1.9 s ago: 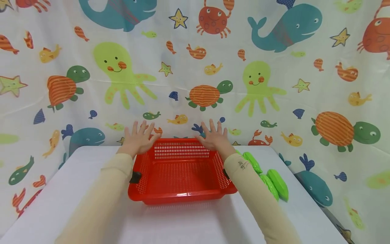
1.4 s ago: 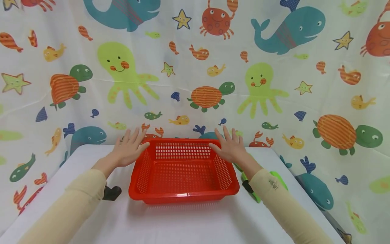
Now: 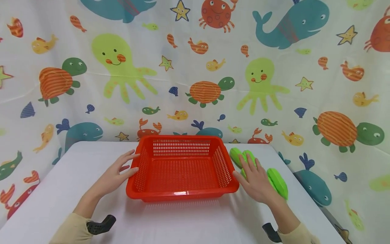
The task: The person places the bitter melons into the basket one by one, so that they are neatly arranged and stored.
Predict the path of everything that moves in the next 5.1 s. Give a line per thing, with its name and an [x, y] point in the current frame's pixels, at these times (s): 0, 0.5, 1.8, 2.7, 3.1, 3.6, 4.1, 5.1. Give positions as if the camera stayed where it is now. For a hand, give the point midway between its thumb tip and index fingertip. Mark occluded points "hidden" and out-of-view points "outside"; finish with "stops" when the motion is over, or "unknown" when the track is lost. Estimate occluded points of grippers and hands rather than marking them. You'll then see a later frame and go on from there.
green bitter melon: [278, 184] [278, 184] [277, 182] [281, 170] [264, 155] [228, 150] [205, 147] [176, 145]
right hand: [235, 165] [252, 168] [270, 177] [277, 162] [261, 148] [224, 144] [200, 142] [169, 141]

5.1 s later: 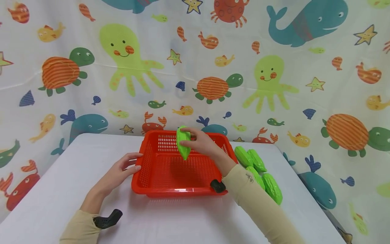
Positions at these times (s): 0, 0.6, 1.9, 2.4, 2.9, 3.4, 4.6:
green bitter melon: [183, 142] [173, 143] [162, 148] [160, 151] [159, 156] [158, 160] [157, 162]
right hand: [176, 137] [164, 137] [153, 143] [151, 147] [150, 152] [149, 155] [149, 158]

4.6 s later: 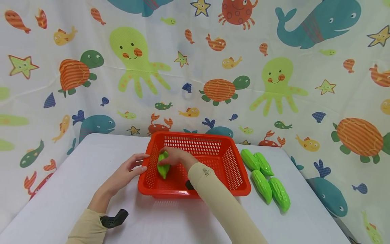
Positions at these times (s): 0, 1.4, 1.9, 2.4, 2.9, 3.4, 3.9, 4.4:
right hand: [155, 160] [156, 157] [160, 152] [173, 148] [195, 150] [236, 158] [250, 165] [267, 177]

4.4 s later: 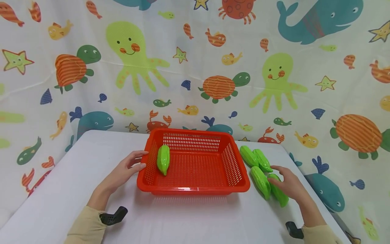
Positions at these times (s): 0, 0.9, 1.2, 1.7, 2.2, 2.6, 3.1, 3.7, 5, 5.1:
green bitter melon: [278, 190] [278, 190] [278, 190] [277, 190] [277, 178] [264, 164] [234, 150] [221, 134] [193, 143] [190, 144]
right hand: [266, 174] [270, 186] [269, 186] [268, 185] [272, 172] [260, 159] [232, 146] [218, 129] [186, 139] [183, 141]

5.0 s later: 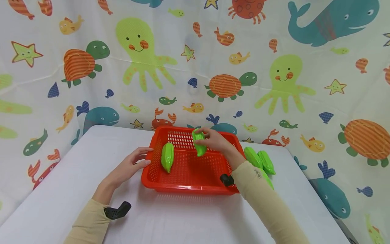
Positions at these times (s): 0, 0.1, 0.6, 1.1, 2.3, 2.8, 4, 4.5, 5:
green bitter melon: [199, 142] [197, 143] [188, 149] [184, 154] [180, 158] [179, 158] [180, 158] [180, 157] [179, 154]
right hand: [191, 138] [188, 140] [179, 147] [175, 151] [172, 155] [171, 155] [171, 153] [172, 149] [180, 146]

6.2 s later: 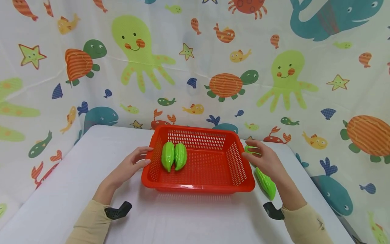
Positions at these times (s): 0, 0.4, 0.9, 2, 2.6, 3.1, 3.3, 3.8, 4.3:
green bitter melon: [266, 184] [266, 184] [266, 184] [266, 182] [267, 183] [268, 184] [267, 183] [268, 166] [264, 156]
right hand: [241, 149] [255, 158] [262, 172] [260, 180] [259, 182] [261, 183] [261, 181] [264, 161] [259, 151]

